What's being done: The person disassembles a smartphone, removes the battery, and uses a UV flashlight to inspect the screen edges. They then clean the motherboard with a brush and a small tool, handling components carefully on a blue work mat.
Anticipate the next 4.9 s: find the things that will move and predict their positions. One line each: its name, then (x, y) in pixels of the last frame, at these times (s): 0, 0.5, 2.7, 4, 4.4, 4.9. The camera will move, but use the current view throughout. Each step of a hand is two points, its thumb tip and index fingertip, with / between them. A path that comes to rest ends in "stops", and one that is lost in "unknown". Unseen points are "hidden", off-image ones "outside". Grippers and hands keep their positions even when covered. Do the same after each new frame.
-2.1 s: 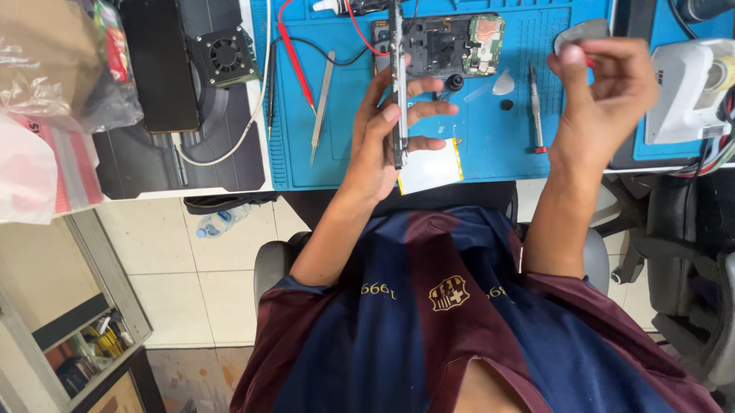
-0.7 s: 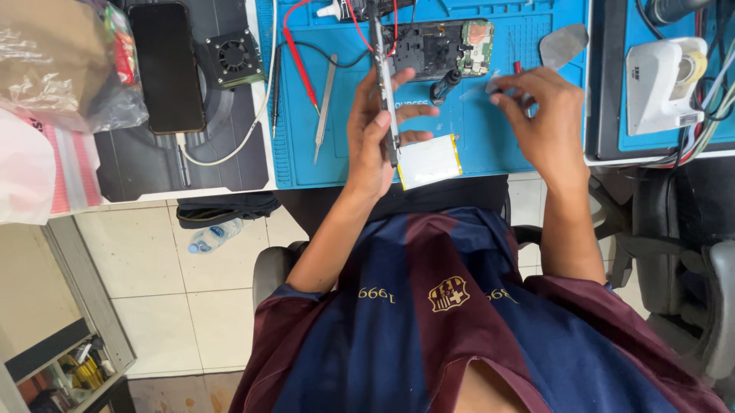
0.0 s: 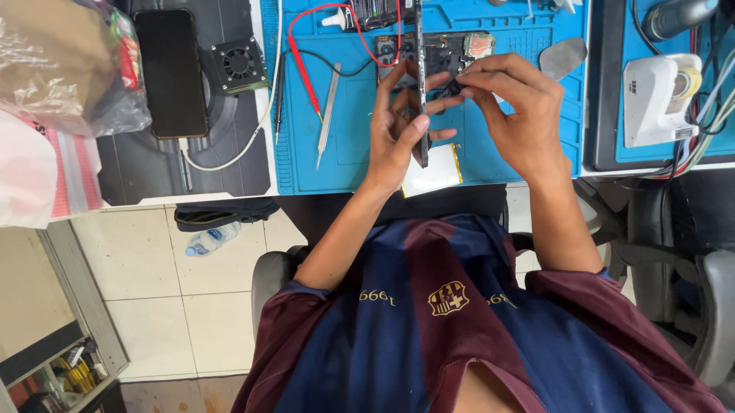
phone screen and frame assembly: (420, 83) (425, 85) (429, 89) (454, 78) (461, 70) (501, 63)
silver UV lamp: (680, 17) (680, 17) hidden outside (558, 58) (596, 60)
left hand: (425, 115)/(407, 57) (429, 114)/(412, 57) (431, 113)/(425, 62) (461, 106)/(447, 50) (480, 107)/(440, 39) (526, 105)/(477, 30)

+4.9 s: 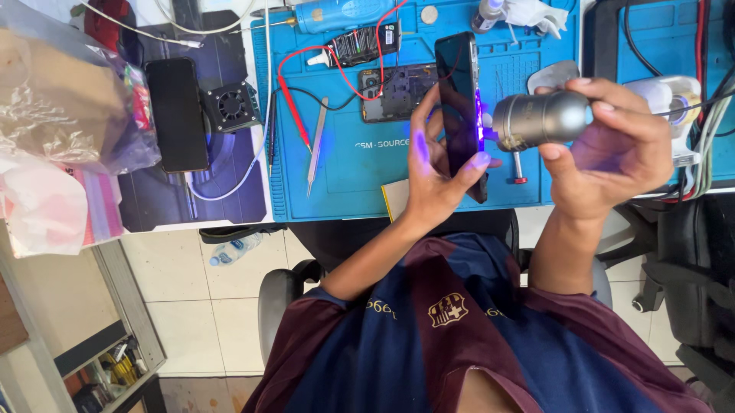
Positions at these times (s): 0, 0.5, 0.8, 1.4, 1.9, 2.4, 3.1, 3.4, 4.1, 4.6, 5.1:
phone screen and frame assembly: (462, 115) (469, 117) (468, 117) (467, 122) (451, 123) (439, 125) (442, 125) (442, 126) (444, 127) (444, 129) (441, 120)
silver UV lamp: (542, 119) (536, 124) (529, 120) (522, 123) (549, 117) (534, 121) (532, 123) (532, 123) (528, 125) (524, 126) (525, 130)
left hand: (487, 155)/(438, 82) (494, 158)/(446, 84) (491, 158)/(445, 86) (490, 159)/(444, 88) (483, 163)/(429, 94) (479, 165)/(411, 103) (479, 167)/(413, 101) (479, 167)/(414, 105) (480, 169)/(415, 101) (478, 171)/(415, 103) (471, 163)/(409, 91)
right hand: (543, 148)/(604, 105) (541, 150)/(598, 110) (531, 147)/(585, 106) (521, 147)/(573, 109) (555, 146)/(608, 103) (542, 143)/(586, 108) (538, 144)/(582, 110) (538, 145)/(584, 109) (536, 147)/(580, 111) (532, 149)/(578, 113) (536, 156)/(585, 114)

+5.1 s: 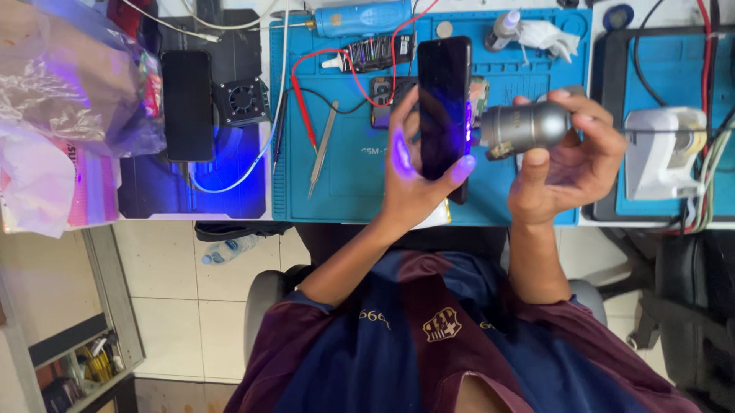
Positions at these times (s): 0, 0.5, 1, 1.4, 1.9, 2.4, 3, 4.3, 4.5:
phone screen and frame assembly: (444, 117) (441, 123) (422, 130) (428, 126) (441, 122) stops
silver UV lamp: (525, 127) (533, 132) (527, 139) (524, 132) (508, 132) (510, 126) (507, 126) stops
left hand: (472, 160)/(416, 88) (458, 165)/(419, 92) (437, 168)/(406, 97) (448, 175)/(408, 95) (457, 164)/(424, 94) stops
right hand: (534, 152)/(582, 115) (542, 162)/(591, 123) (533, 161)/(591, 124) (523, 162)/(581, 124) (514, 158)/(564, 126) (514, 151)/(565, 121) (509, 148)/(563, 120) stops

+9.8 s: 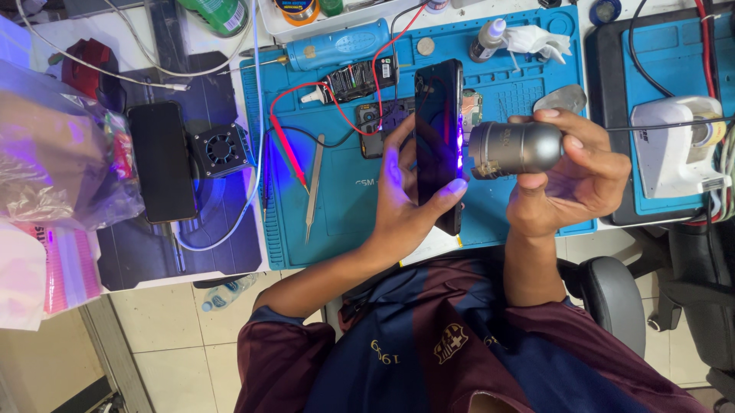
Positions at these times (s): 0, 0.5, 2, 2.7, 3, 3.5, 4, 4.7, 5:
phone screen and frame assembly: (439, 145) (439, 145) (438, 145) (437, 146) (441, 153) (427, 171) (423, 160) (384, 155) (448, 148)
silver UV lamp: (516, 149) (520, 149) (514, 148) (525, 143) (577, 122) (666, 38) (662, 45) (656, 55) (656, 55)
left hand: (463, 187)/(419, 114) (463, 187)/(418, 115) (463, 187)/(419, 114) (454, 185)/(424, 113) (422, 190)/(453, 128) (402, 199)/(465, 146) (467, 231)/(417, 142) (460, 220)/(383, 125) (417, 232)/(323, 117)
right hand: (522, 179)/(573, 142) (526, 180)/(588, 144) (524, 178)/(574, 141) (532, 174)/(628, 126) (582, 152)/(676, 114) (679, 51)/(692, 50) unknown

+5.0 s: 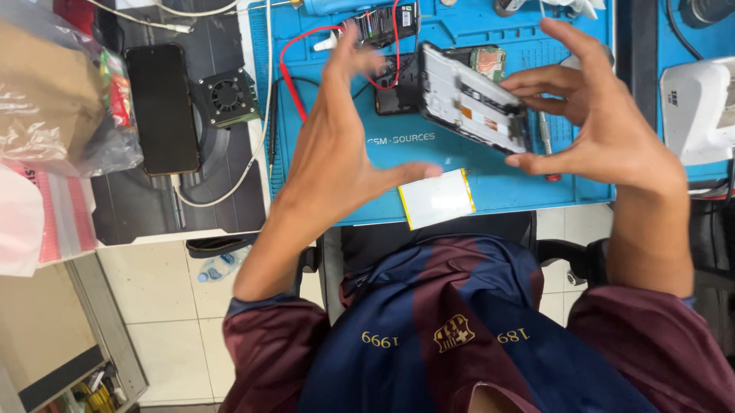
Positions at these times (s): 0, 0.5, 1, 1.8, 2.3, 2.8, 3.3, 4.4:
phone screen and frame assembly: (473, 100) (463, 117) (428, 139) (420, 154) (420, 154) (420, 154) (420, 154) (412, 150)
silver phone battery with yellow edges: (436, 198) (433, 200) (455, 196) (404, 85) (379, 92) (391, 110) (408, 110) (413, 150)
left hand: (436, 185)/(346, 46) (419, 233)/(415, 161) (420, 240)/(412, 115) (447, 134)/(370, 34) (433, 154)/(339, 34) (438, 169)/(343, 45) (439, 184)/(334, 30) (412, 180)/(427, 79)
right hand: (513, 163)/(543, 25) (500, 161)/(507, 54) (469, 186)/(457, 106) outside/(308, 352) (514, 403)/(485, 328) (433, 179)/(444, 45) (440, 168)/(462, 49) (451, 169)/(470, 105)

